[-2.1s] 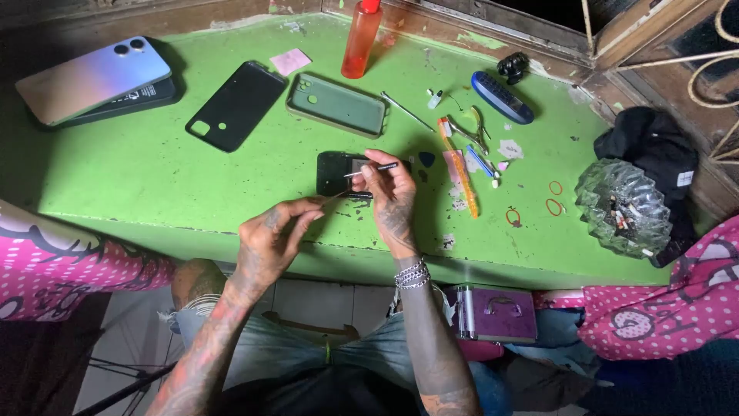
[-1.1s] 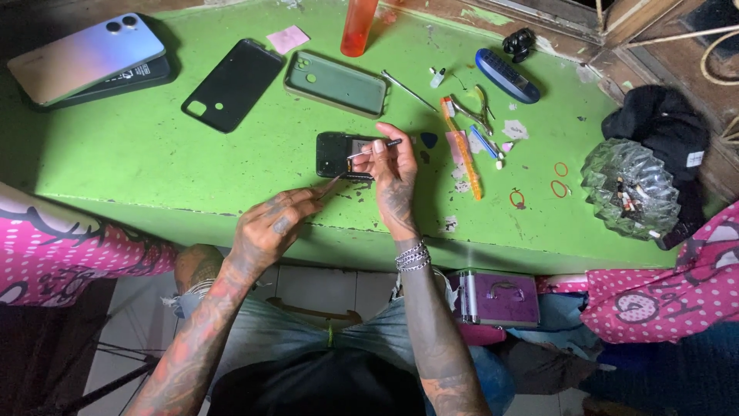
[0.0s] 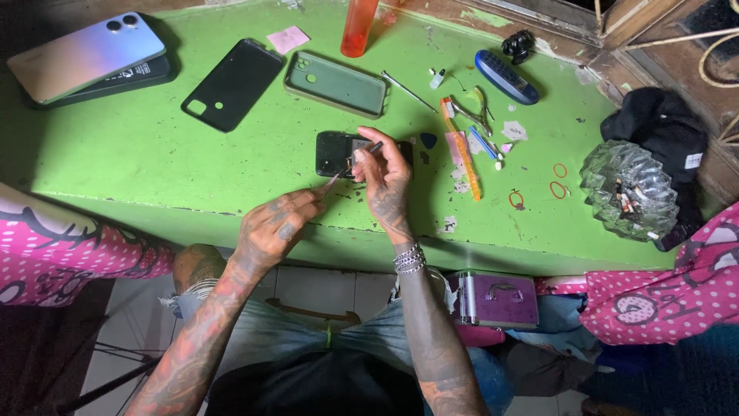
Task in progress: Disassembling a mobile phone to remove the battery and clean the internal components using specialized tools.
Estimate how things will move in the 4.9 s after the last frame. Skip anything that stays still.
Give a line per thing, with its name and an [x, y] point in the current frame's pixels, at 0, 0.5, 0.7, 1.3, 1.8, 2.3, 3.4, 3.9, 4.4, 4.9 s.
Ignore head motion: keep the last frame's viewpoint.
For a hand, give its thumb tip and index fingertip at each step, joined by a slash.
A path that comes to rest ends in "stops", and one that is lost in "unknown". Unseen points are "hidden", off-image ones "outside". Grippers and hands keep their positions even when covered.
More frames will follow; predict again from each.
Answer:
black precision screwdriver: [367, 154] [364, 157] [362, 156] [360, 159] [359, 157] [356, 157] stops
left hand: [311, 211]/[321, 208] [311, 219]/[320, 207] [310, 218]/[320, 208] [312, 215]/[319, 209] [314, 212]/[319, 207] [309, 212]/[316, 204] [300, 197]/[312, 195] [307, 190]/[322, 181] [315, 186]/[319, 183] [314, 191]/[318, 186]
right hand: [361, 152]/[363, 128] [353, 155]/[356, 134] [353, 154]/[355, 133] [348, 157]/[353, 133] [350, 155]/[355, 130] [349, 154]/[354, 125] [344, 158]/[349, 139] stops

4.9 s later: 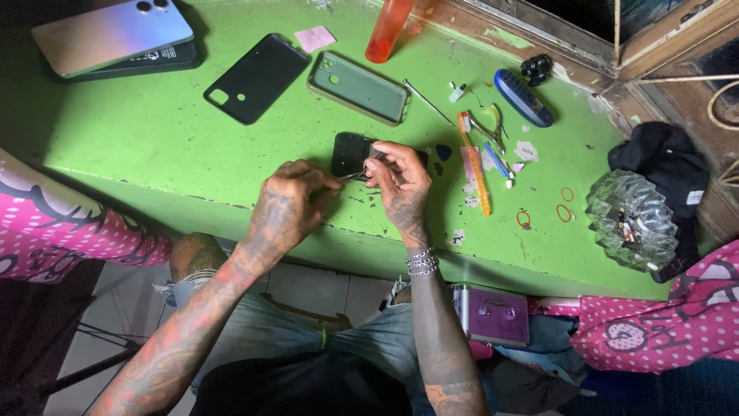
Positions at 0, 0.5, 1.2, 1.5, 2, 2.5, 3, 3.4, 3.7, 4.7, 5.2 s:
left hand: [333, 191]/[337, 187] [336, 195]/[342, 189] [340, 203]/[341, 201] [342, 202]/[343, 199] stops

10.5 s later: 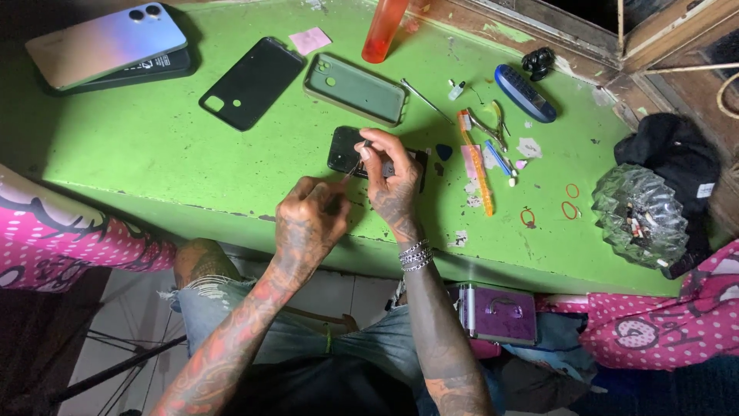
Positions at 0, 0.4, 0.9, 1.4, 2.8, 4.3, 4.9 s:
right hand: [363, 145]/[360, 128] [359, 148]/[374, 125] [360, 146]/[366, 135] [354, 146]/[368, 134] [361, 148]/[368, 137] [365, 151]/[373, 138] [367, 149]/[376, 137]

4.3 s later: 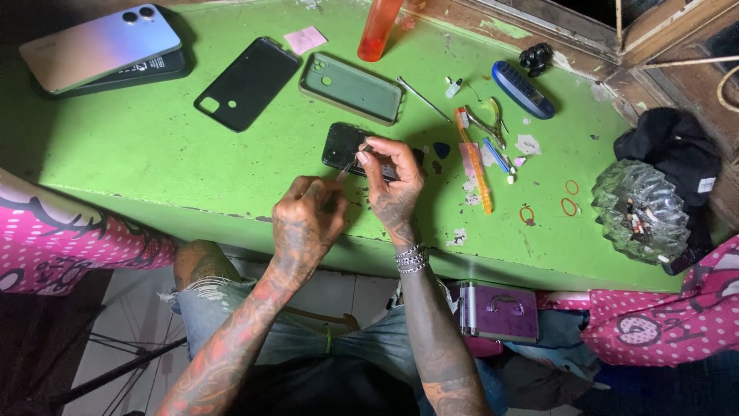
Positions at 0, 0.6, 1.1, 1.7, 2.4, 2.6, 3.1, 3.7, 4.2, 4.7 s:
black precision screwdriver: [363, 150] [362, 151] [367, 150] [369, 149] [371, 147] [372, 147] [372, 148] [376, 148] [408, 130] [410, 127]
pink tweezers: [341, 177] [339, 177] [338, 178] [337, 179] [338, 177] [338, 177] [338, 175] [340, 173] [338, 166] [324, 138]
left hand: [338, 197]/[340, 193] [336, 197]/[338, 194] [335, 199]/[337, 193] [335, 197]/[336, 192] [335, 196]/[337, 190] [334, 195]/[336, 190] [336, 196]/[337, 189] [336, 196]/[338, 189] [336, 181]/[335, 171] [322, 151]/[321, 137]
right hand: [359, 151]/[367, 138] [361, 149]/[370, 137] [367, 151]/[377, 139] [368, 151]/[379, 138] [372, 150]/[383, 138] [371, 149]/[383, 137] [373, 151]/[383, 138] [374, 150]/[385, 136] [404, 137]/[412, 118] [403, 133]/[401, 125]

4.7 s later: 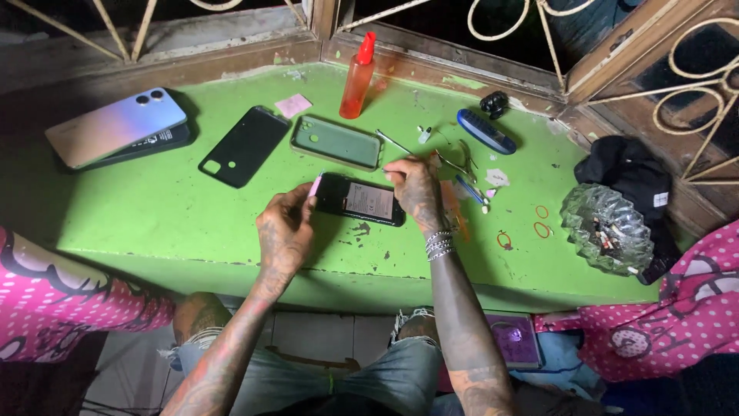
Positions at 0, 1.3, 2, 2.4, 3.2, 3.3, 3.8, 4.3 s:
pink tweezers: [314, 188] [364, 192] [373, 187] [371, 189] [369, 189] [375, 186] [386, 126] [376, 130]
left hand: [314, 200]/[312, 188] [304, 196]/[306, 173] [322, 224]/[323, 173] [321, 227]/[322, 173] [328, 225]/[324, 172] stops
right hand: [384, 178]/[382, 171] [364, 183]/[359, 173] [360, 191]/[362, 184] [355, 193]/[360, 185] [355, 191]/[360, 186] [361, 188]/[365, 184] [374, 126]/[379, 122] [363, 132]/[367, 127]

